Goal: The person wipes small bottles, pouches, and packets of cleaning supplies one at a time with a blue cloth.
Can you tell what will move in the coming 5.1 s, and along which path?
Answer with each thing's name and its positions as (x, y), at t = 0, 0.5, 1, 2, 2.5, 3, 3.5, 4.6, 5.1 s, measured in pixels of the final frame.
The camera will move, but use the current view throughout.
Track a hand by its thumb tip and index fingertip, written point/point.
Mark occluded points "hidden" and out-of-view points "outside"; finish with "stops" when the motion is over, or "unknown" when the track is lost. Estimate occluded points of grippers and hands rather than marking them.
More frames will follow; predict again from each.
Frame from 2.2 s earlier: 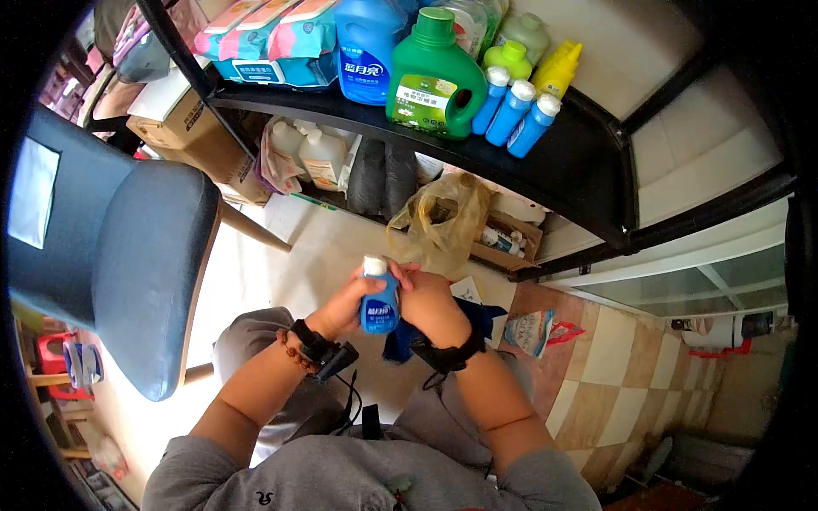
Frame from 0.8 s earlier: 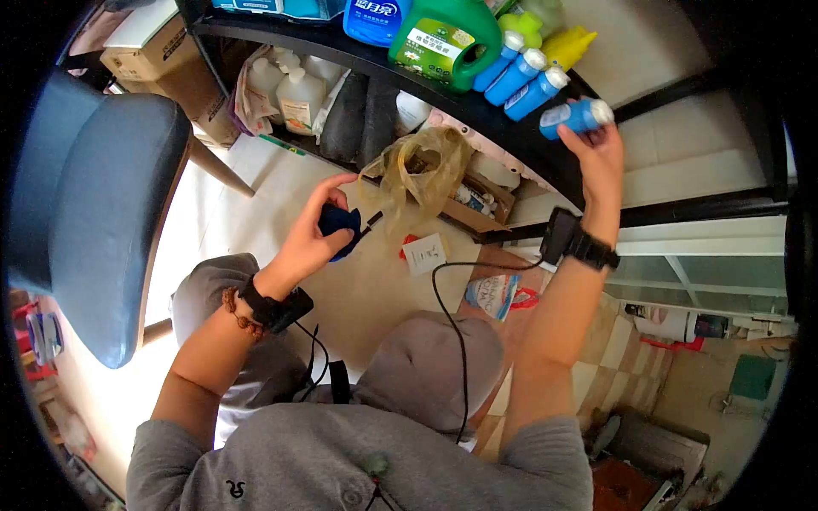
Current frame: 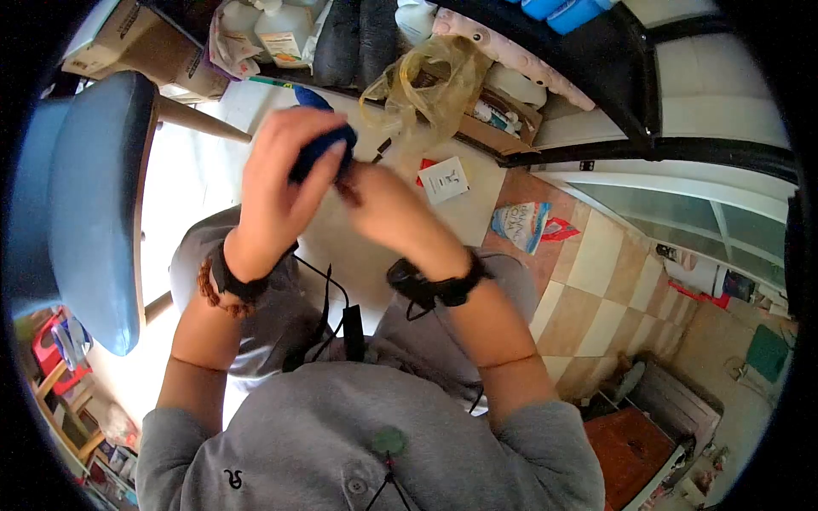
dark blue cloth: (322, 144) (334, 173) (317, 161) (306, 142) (273, 150) (324, 142) (296, 167) (294, 175) (288, 143)
blue and white baking soda pouch: (521, 225) (521, 225) (521, 225) (534, 197) (301, 149) (356, 96) (318, 184) (383, 83) (375, 82)
left hand: (330, 146)/(337, 120) (333, 142)/(335, 118) (317, 127)/(317, 111) (329, 151)/(353, 100) (321, 153)/(297, 70) (352, 157)/(328, 102) (347, 153)/(340, 124) (345, 197)/(332, 123) (279, 115)/(304, 99)
right hand: (350, 189)/(343, 184) (431, 156)/(429, 152) (488, 157)/(489, 160) (566, 183)/(556, 182) (274, 146)/(281, 157) (336, 122)/(322, 137) (351, 134)/(296, 136) (480, 56)/(446, 37) (474, 70)/(445, 40)

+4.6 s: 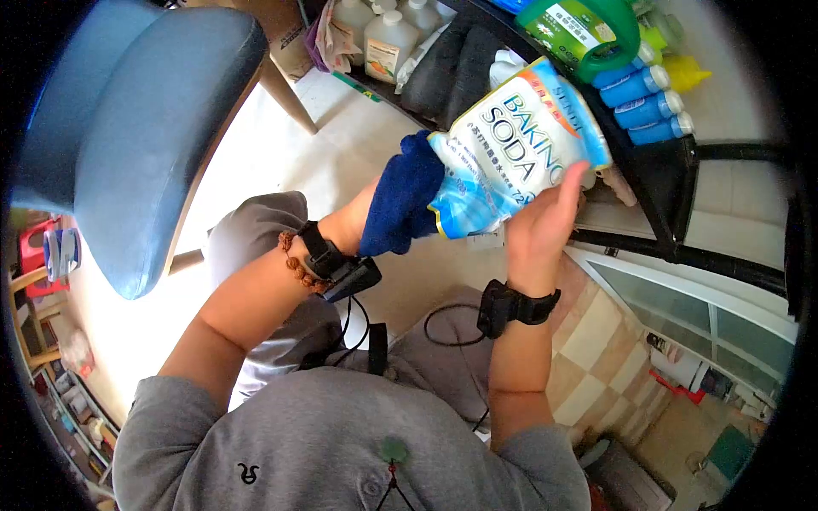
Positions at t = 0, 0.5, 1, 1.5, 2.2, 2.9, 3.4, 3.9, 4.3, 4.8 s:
dark blue cloth: (404, 194) (400, 161) (397, 224) (378, 157) (495, 154) (457, 185) (434, 193) (415, 189) (441, 207) (417, 207)
blue and white baking soda pouch: (514, 151) (518, 153) (466, 167) (515, 194) (360, 80) (418, 143) (430, 113) (417, 96) (417, 104) (378, 120)
left hand: (440, 230)/(459, 165) (400, 132)/(429, 128) (453, 163)/(459, 167) (457, 205)/(481, 162) (320, 79)/(359, 74) (476, 219)/(492, 152) (405, 140)/(453, 149) (372, 114)/(440, 131) (351, 77)/(418, 77) (346, 78)/(402, 79)
right hand: (593, 162)/(564, 128) (591, 175)/(572, 138) (544, 144)/(521, 129) (429, 189)/(408, 176) (527, 158)/(501, 130) (488, 188)/(513, 108) (430, 181)/(494, 109) (419, 205)/(466, 139) (446, 179)/(450, 166) (404, 228)/(400, 218)

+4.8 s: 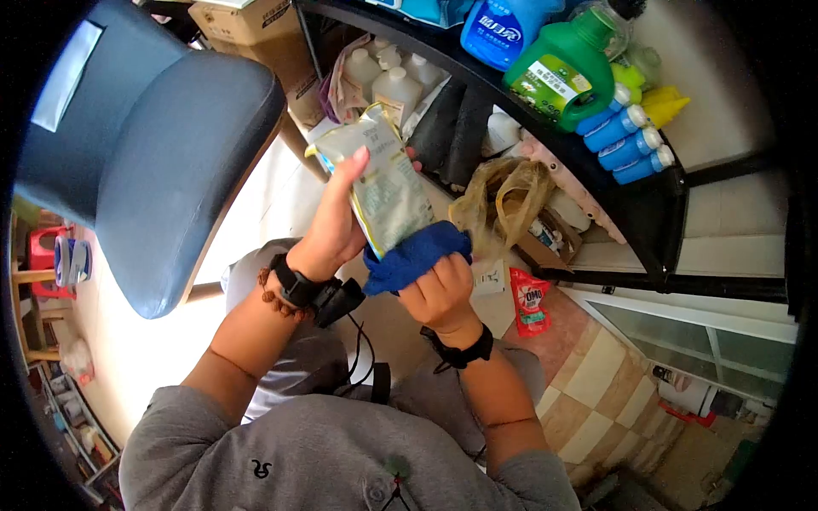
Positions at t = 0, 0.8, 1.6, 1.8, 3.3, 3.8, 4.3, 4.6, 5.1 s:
dark blue cloth: (415, 255) (393, 267) (423, 225) (429, 285) (469, 231) (465, 269) (466, 273) (419, 226) (419, 228)
blue and white baking soda pouch: (381, 183) (392, 223) (397, 199) (407, 231) (427, 226) (475, 208) (464, 206) (458, 183) (446, 187)
left hand: (355, 146)/(402, 143) (383, 198)/(430, 199) (383, 191)/(421, 185) (404, 212)/(440, 217) (426, 239)/(446, 187) (439, 222)/(438, 192) (449, 225)/(458, 202) (433, 250)/(447, 215) (427, 256)/(440, 235)
right hand: (404, 273)/(400, 265) (393, 259)/(408, 215) (385, 270)/(410, 219) (424, 243)/(436, 192) (450, 225)/(464, 205) (516, 209)/(515, 202) (513, 208)/(510, 198) (399, 263)/(403, 212) (426, 221)/(442, 182)

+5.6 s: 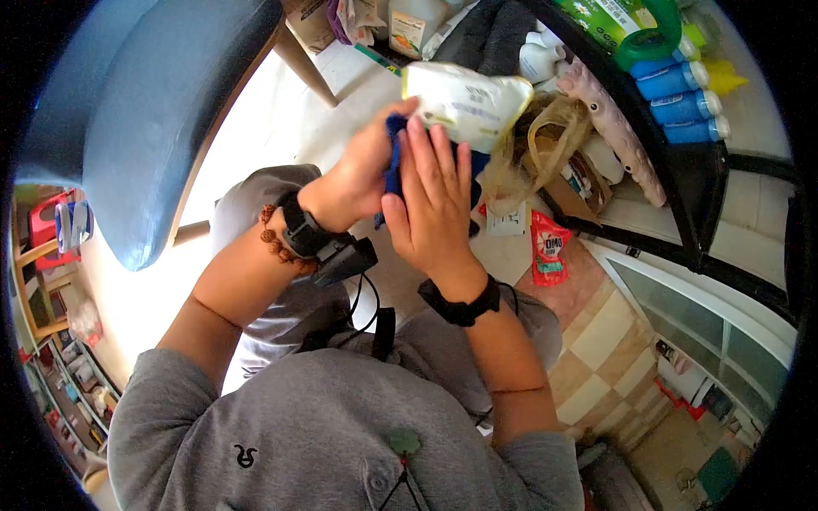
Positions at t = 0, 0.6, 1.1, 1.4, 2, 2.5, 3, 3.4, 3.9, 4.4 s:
dark blue cloth: (399, 164) (443, 203) (514, 169) (551, 177) (524, 178) (485, 193) (520, 203) (532, 223) (545, 247) (541, 260)
blue and white baking soda pouch: (463, 109) (450, 95) (454, 104) (454, 91) (451, 95) (458, 102) (430, 61) (511, 125) (562, 147) (540, 152)
left hand: (402, 107)/(447, 117) (393, 59)/(457, 62) (457, 122)/(469, 105) (446, 116)/(469, 94) (433, 92)/(454, 85) (439, 108)/(459, 95) (442, 107)/(450, 92) (481, 177)/(492, 126) (490, 149)/(520, 122) (471, 228)/(512, 153)
right hand: (386, 196)/(404, 138) (494, 139)/(474, 127) (526, 132)/(512, 141) (597, 137)/(603, 123) (569, 142)/(584, 135) (519, 133)/(539, 131) (562, 156)/(566, 168) (470, 146)/(528, 118) (649, 187)/(609, 130) (658, 145)/(621, 112)

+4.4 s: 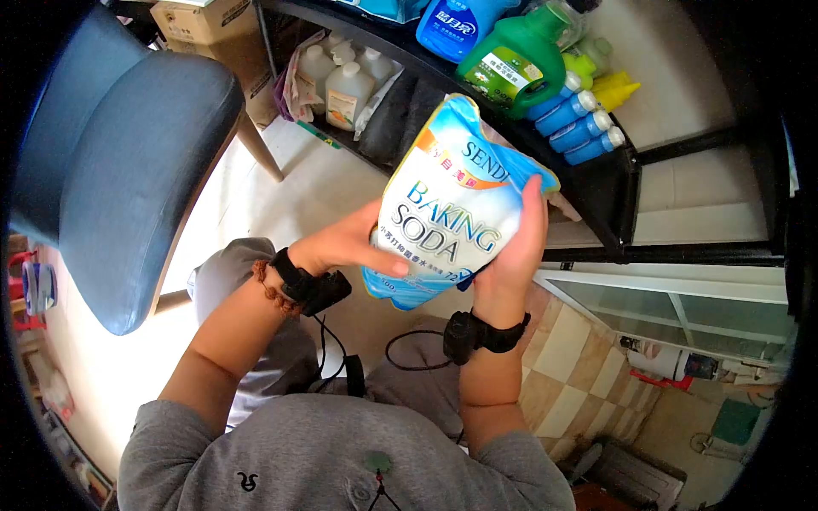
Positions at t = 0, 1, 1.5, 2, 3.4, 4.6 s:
dark blue cloth: (465, 281) (428, 192) (435, 170) (422, 226) (403, 216) (394, 206)
blue and white baking soda pouch: (454, 204) (416, 223) (415, 238) (459, 283) (642, 124) (642, 124)
red OMO detergent pouch: (501, 283) (501, 283) (501, 283) (501, 283) (501, 283) (506, 304)
left hand: (409, 267)/(433, 209) (405, 237)/(416, 218) (371, 222)/(406, 208) (421, 280)/(442, 260) (405, 208)/(417, 176) (390, 207)/(395, 175)
right hand: (538, 178)/(508, 161) (450, 200)/(444, 193) (459, 199)/(460, 165) (533, 279)/(530, 262) (702, 117)/(712, 123) (525, 297)/(527, 292)

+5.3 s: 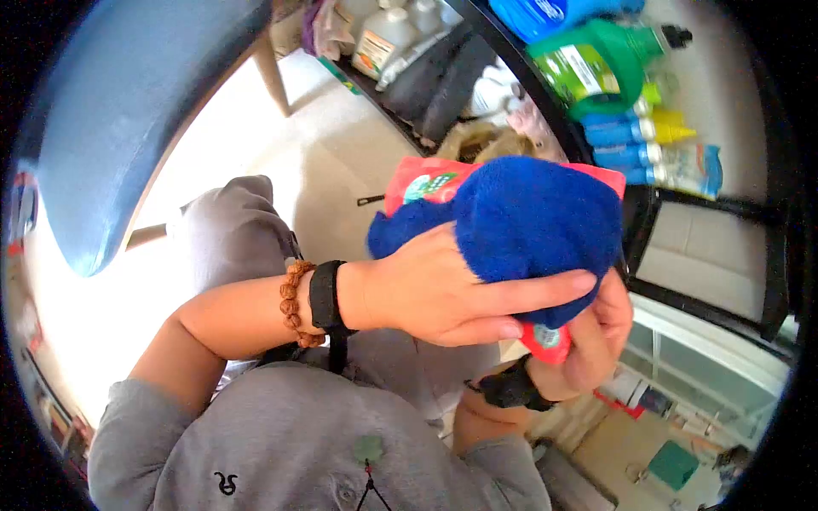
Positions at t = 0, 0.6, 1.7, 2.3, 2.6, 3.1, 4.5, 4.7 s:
dark blue cloth: (524, 233) (451, 160) (462, 222) (379, 218) (431, 214) (403, 195) (500, 208) (524, 231)
red OMO detergent pouch: (441, 183) (479, 247) (507, 163) (463, 229) (508, 233) (505, 155) (442, 136) (436, 135)
left hand: (516, 339)/(578, 273) (455, 174)/(488, 132) (430, 213)/(448, 146) (423, 191)/(434, 155) (440, 253)/(471, 213) (442, 171)/(461, 175) (401, 109)/(437, 116) (374, 108)/(424, 103)
right hand: (580, 290)/(573, 273) (503, 268)/(477, 195) (503, 222)/(490, 178) (527, 264)/(494, 201) (586, 251)/(554, 193) (608, 214)/(567, 150) (521, 188)/(520, 173) (572, 232)/(576, 209)

